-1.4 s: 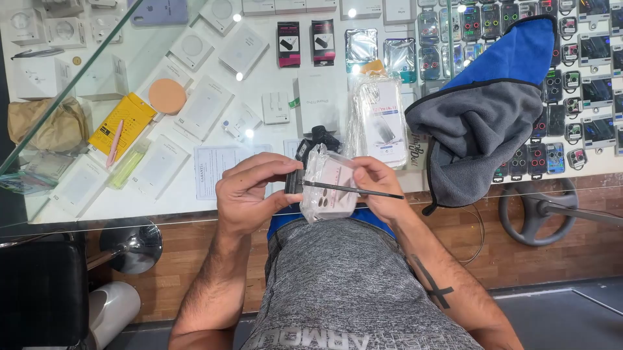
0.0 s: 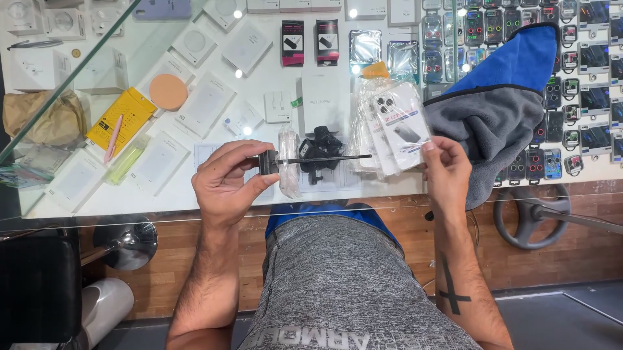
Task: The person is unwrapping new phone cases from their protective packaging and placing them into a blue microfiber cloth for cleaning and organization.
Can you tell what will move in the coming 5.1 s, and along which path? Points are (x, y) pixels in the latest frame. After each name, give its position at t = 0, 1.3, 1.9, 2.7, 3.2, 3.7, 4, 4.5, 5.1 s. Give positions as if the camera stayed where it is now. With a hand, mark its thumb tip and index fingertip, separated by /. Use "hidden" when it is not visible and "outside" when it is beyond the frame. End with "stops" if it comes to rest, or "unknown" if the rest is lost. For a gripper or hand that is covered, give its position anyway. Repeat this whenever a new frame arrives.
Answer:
black metal display hook: (310, 159) (317, 178) (309, 176) (307, 158) (305, 154) (313, 164) (312, 170) (328, 194) (307, 180)
phone case in plastic packaging: (289, 163) (295, 177) (285, 176) (285, 162) (282, 158) (288, 165) (289, 171) (306, 189) (283, 178)
phone case in plastic packaging: (402, 126) (340, 182) (299, 176) (299, 162) (294, 158) (301, 166) (302, 171) (317, 190) (295, 178)
phone case in plastic packaging: hidden (389, 127) (389, 127) (394, 131) (410, 131) (394, 166) (369, 173) (332, 188) (307, 178)
left hand: (276, 176)/(261, 148) (280, 189)/(269, 159) (275, 189)/(262, 161) (276, 175)/(259, 148) (273, 172)/(258, 144) (280, 178)/(266, 150) (280, 184)/(267, 156) (297, 204)/(288, 174) (276, 194)/(260, 167)
right hand: (429, 145)/(430, 141) (372, 166)/(363, 160) (360, 166)/(358, 157) (421, 150)/(419, 147) (431, 156)/(422, 149) (396, 155)/(384, 158) (385, 153)/(371, 157) (345, 160)/(335, 155) (386, 149)/(413, 133)

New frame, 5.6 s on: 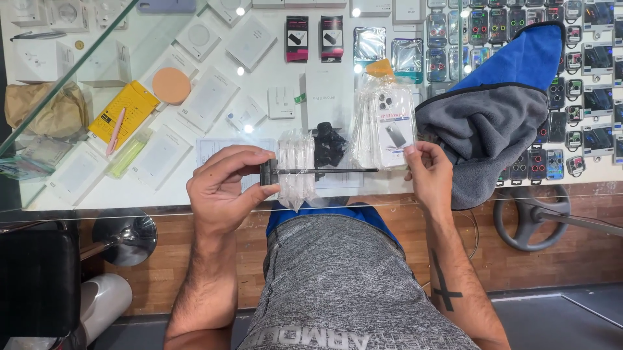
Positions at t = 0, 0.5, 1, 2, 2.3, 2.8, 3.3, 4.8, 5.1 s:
black metal display hook: (310, 171) (311, 167) (313, 172) (329, 202) (312, 188) (303, 170) (305, 169) (314, 180) (305, 169)
phone case in plastic packaging: (285, 170) (286, 169) (289, 172) (305, 198) (288, 186) (280, 172) (281, 170) hidden hidden
phone case in plastic packaging: (297, 170) (298, 169) (301, 172) (316, 198) (300, 186) (291, 171) (292, 170) hidden hidden
phone case in plastic packaging: (309, 170) (309, 169) (312, 171) (328, 198) (312, 185) (303, 169) (304, 168) hidden hidden
phone case in plastic packaging: (393, 128) (428, 124) (391, 179) (343, 194) (322, 188) (315, 170) (316, 168) hidden hidden
phone case in plastic packaging: hidden (386, 125) (386, 125) (386, 125) (386, 125) (414, 127) (403, 174) (333, 176) (324, 166)
left hand: (278, 185)/(263, 158) (278, 183)/(264, 155) (280, 187)/(266, 159) (295, 212)/(285, 186) (280, 203)/(265, 174) (271, 187)/(254, 159) (272, 186)/(256, 157) (279, 194)/(263, 165) (273, 189)/(256, 158)
right hand: (409, 148)/(412, 148) (445, 149)/(440, 142) (412, 158)/(400, 159) (361, 161)/(355, 147) (393, 150)/(418, 139) (434, 147)/(429, 141) (434, 158)/(419, 153) (374, 149)/(371, 139) (384, 149)/(407, 133)

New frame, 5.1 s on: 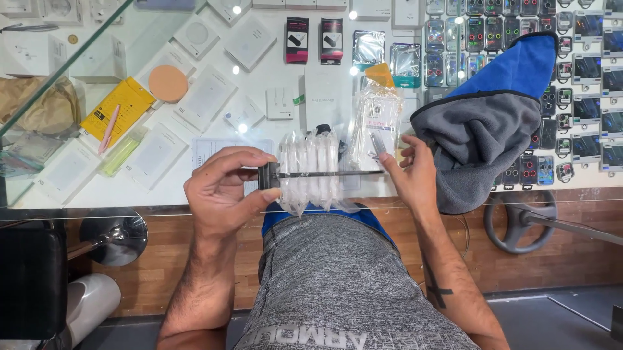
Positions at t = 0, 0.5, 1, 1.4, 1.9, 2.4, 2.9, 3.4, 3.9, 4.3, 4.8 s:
black metal display hook: (311, 174) (333, 179) (326, 178) (313, 171) (312, 166) (315, 168) (325, 178) (333, 185) (308, 171) (306, 168) (312, 170)
phone case in plastic packaging: (332, 171) (349, 176) (345, 174) (325, 167) hidden hidden hidden hidden hidden hidden hidden
phone case in plastic packaging: (378, 128) (378, 128) (378, 128) (378, 128) (405, 135) (415, 174) (383, 177) (357, 182) (334, 164) (328, 163) (338, 167)
phone case in plastic packaging: hidden hidden hidden hidden (374, 126) (374, 126) (374, 126) (374, 126) (374, 126) (384, 132) (414, 178)
left hand: (278, 193)/(262, 161) (297, 194)/(287, 164) (291, 192)/(280, 163) (279, 187)/(264, 159) (277, 183)/(263, 154) (281, 184)/(267, 155) (288, 193)/(277, 162) (296, 199)/(285, 168) (273, 188)/(257, 159) (272, 186)/(257, 157) (278, 186)/(264, 157)
right hand: (385, 154)/(408, 139) (358, 185)/(360, 155) (358, 180)/(358, 152) (384, 156)/(410, 144) (429, 151)/(424, 147) (449, 153)/(438, 155) (408, 153)/(399, 153) (362, 158)/(357, 150) (381, 149)/(399, 139) (414, 148)/(412, 146) (440, 159)/(435, 163)

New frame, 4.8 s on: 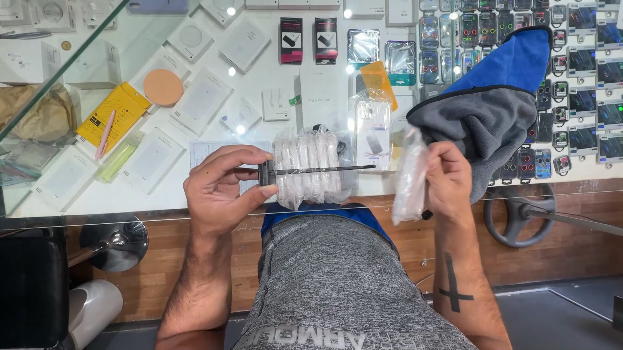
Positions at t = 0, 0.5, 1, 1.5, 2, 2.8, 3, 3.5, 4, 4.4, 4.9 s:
black metal display hook: (309, 170) (316, 185) (327, 195) (303, 177) (298, 177) (313, 186) (317, 189) (321, 195) (418, 247) outside outside
phone case in plastic packaging: (333, 167) (338, 179) hidden hidden hidden hidden hidden hidden hidden hidden hidden
phone case in plastic packaging: (411, 175) (377, 181) (362, 192) (338, 172) (328, 175) hidden hidden hidden hidden hidden hidden
phone case in plastic packaging: (373, 131) (373, 131) (373, 131) (373, 131) (418, 150) (355, 181) (355, 186) (359, 196) (485, 287) outside hidden
left hand: (274, 187)/(260, 158) (280, 200)/(266, 171) (290, 207)/(279, 179) (268, 195)/(251, 167) (265, 195)/(248, 167) (276, 203)/(262, 173) (279, 205)/(266, 176) (285, 206)/(280, 175) (381, 239)/(392, 206) (514, 329)/(535, 307) outside
right hand: (437, 155)/(432, 160) (403, 156)/(399, 159) (363, 156)/(359, 151) (344, 158)/(382, 127) (408, 199)/(436, 149) (361, 204)/(363, 180) (365, 207)/(372, 179) (372, 203)/(372, 197) (465, 288)/(462, 281) outside outside

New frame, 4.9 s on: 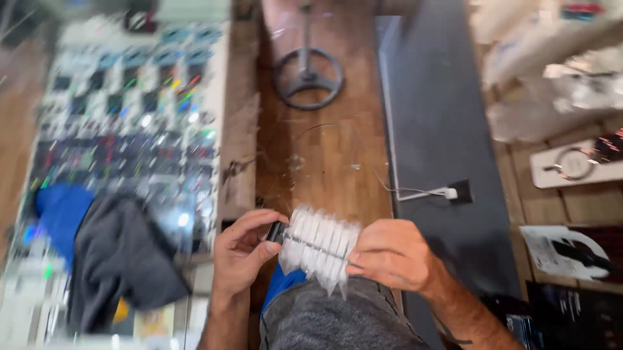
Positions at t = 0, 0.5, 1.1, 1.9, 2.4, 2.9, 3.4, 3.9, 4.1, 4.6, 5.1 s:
black metal display hook: (308, 244) (345, 116) (390, 8) outside outside outside outside outside outside outside outside
left hand: (280, 247)/(277, 217) (327, 116)/(340, 98) (380, 7)/(386, 17) outside outside outside outside outside outside outside outside
right hand: (346, 269)/(352, 256) (355, 143)/(362, 137) (385, 4)/(382, 12) outside outside outside outside outside outside outside outside

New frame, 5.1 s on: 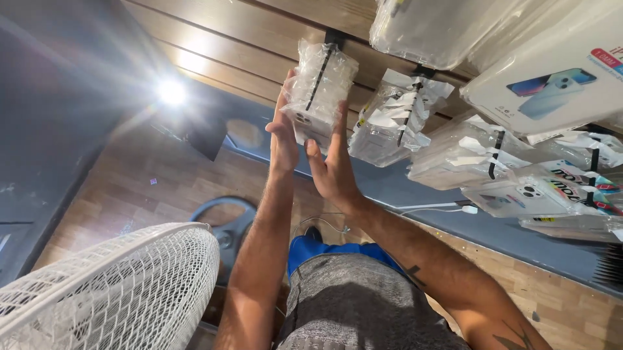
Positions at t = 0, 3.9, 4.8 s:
left hand: (267, 132)/(295, 70) outside outside
right hand: (309, 140)/(341, 101) outside outside

